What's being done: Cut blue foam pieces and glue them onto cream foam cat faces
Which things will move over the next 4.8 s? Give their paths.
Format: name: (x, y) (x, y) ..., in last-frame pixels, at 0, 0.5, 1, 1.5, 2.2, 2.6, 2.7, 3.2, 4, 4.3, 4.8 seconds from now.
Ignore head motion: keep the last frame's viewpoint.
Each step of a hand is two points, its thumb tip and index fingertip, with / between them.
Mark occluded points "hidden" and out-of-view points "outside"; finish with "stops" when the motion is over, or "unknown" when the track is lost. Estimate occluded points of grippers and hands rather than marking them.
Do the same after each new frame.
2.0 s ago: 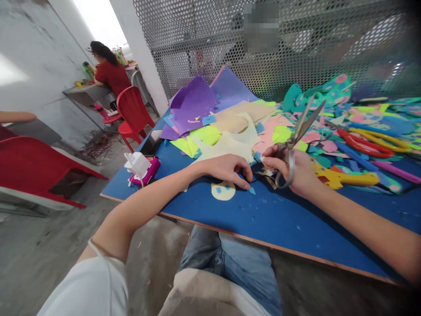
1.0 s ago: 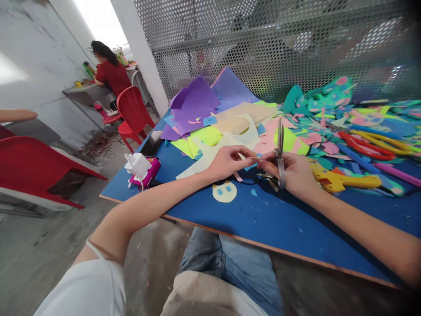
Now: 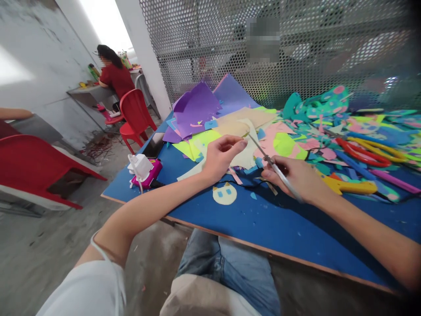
metal scissors: (271, 163) (269, 167) (269, 164) (268, 166) (270, 165) (269, 166) (269, 165) (268, 165) (267, 165) (290, 144) (272, 160)
small blue foam piece: (247, 143) (252, 152) (251, 147) (251, 148) (253, 152) (254, 154) (254, 154) (254, 154) (255, 157) (259, 163) (258, 172)
left hand: (248, 142)/(244, 145) (254, 151)/(245, 155) (254, 147)/(248, 150) (255, 146)/(248, 149) (253, 153)/(249, 154) (254, 156)/(249, 156) (255, 156)/(250, 156) (256, 153)/(248, 155) (258, 156)/(250, 160) (258, 162)/(255, 163) (255, 173)/(256, 173)
right hand: (258, 173)/(270, 175) (259, 181)/(272, 187) (257, 176)/(274, 185) (252, 175)/(273, 182) (261, 179)/(269, 181) (259, 181)/(271, 183) (260, 180)/(271, 184) (258, 178)/(276, 185) (255, 179)/(274, 184) (266, 160)/(275, 166) (257, 173)/(264, 172)

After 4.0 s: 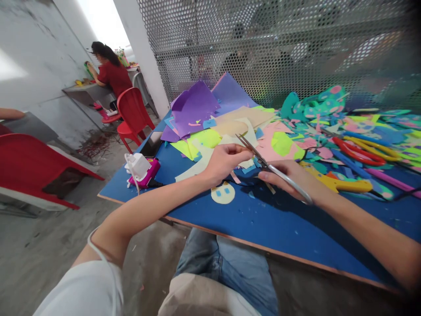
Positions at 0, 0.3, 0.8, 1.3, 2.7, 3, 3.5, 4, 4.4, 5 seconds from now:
metal scissors: (265, 164) (288, 143) (270, 159) (268, 160) (289, 147) (284, 151) (281, 153) (280, 152) (280, 152) (285, 151)
small blue foam piece: (253, 156) (257, 162) (257, 171) (258, 172) (259, 161) (262, 163) (264, 165) (263, 164) (262, 164) (260, 162)
left hand: (256, 155)/(248, 159) (256, 161)/(253, 162) (253, 172)/(255, 172) (252, 171)/(253, 171) (261, 162)/(255, 159) (262, 165)/(261, 163) (264, 167)/(262, 165) (264, 166)/(262, 165) (262, 166)/(262, 164) (259, 164)/(258, 165)
right hand: (253, 178)/(272, 183) (264, 159)/(273, 165) (255, 172)/(262, 171) (257, 173)/(264, 174) (267, 163)/(271, 164) (264, 167)/(266, 166) stops

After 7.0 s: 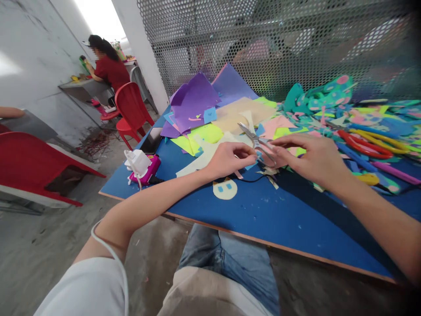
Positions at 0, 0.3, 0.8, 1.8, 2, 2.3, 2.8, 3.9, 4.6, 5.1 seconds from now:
small blue foam piece: (257, 158) (258, 162) (259, 166) (235, 192) (230, 188) (226, 190) (227, 192) stops
left hand: (256, 159)/(255, 160) (256, 164)/(256, 164) (258, 166)/(258, 166) (234, 166)/(228, 163) (220, 179)/(216, 169) (219, 180)/(216, 168) (221, 184)/(217, 167) (229, 197)/(224, 177) stops
right hand: (274, 149)/(270, 146) (263, 160)/(261, 161) (263, 163)/(264, 165) (241, 186)/(245, 191) (233, 192)/(237, 196) (230, 192)/(235, 196) (231, 194)/(236, 197) (234, 196)/(230, 193) (237, 194)/(234, 194) (234, 192)/(232, 194)

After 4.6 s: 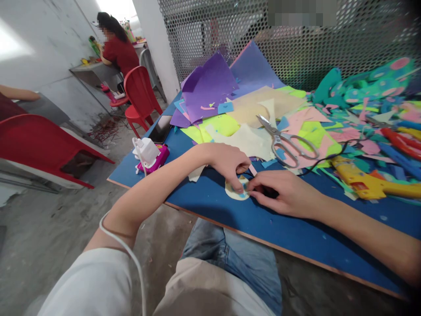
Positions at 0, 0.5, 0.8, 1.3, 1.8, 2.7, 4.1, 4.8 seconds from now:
left hand: (243, 193)/(235, 172) (243, 193)/(236, 174) (243, 192)/(236, 173) (242, 195)/(236, 174) (242, 195)/(236, 174) outside (349, 120)/(328, 126) (290, 125)/(270, 136)
right hand: (252, 193)/(248, 193) (249, 191)/(246, 192) (250, 191)/(247, 192) (248, 196)/(247, 195) (248, 196)/(246, 195) (244, 203)/(229, 174) outside (248, 201)/(233, 163)

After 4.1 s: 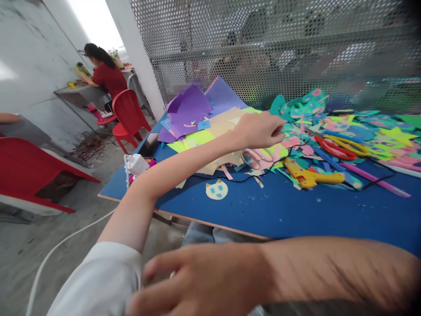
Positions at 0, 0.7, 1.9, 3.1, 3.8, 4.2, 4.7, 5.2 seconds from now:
yellow hot glue gun: (311, 177) (311, 177) hidden hidden hidden (294, 167) (297, 164) (281, 169)
cream foam cat face: (216, 190) (216, 190) (232, 192) (242, 195) stops
left hand: (281, 134)/(271, 139) (246, 139)/(236, 147) (222, 197)/(231, 188) (234, 197)/(243, 176) (236, 191)/(237, 191) stops
right hand: (175, 309)/(160, 305) (225, 200)/(209, 170) unknown

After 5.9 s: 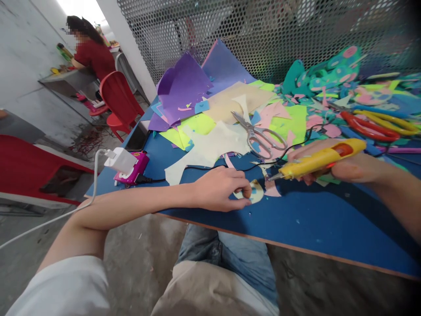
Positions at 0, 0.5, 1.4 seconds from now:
yellow hot glue gun: (320, 160) (294, 179) (286, 182)
left hand: (251, 203)/(245, 198) (246, 209)/(240, 206) (240, 199)/(241, 200)
right hand: (324, 170)/(310, 183) (305, 199)/(297, 190) (290, 203)/(291, 193)

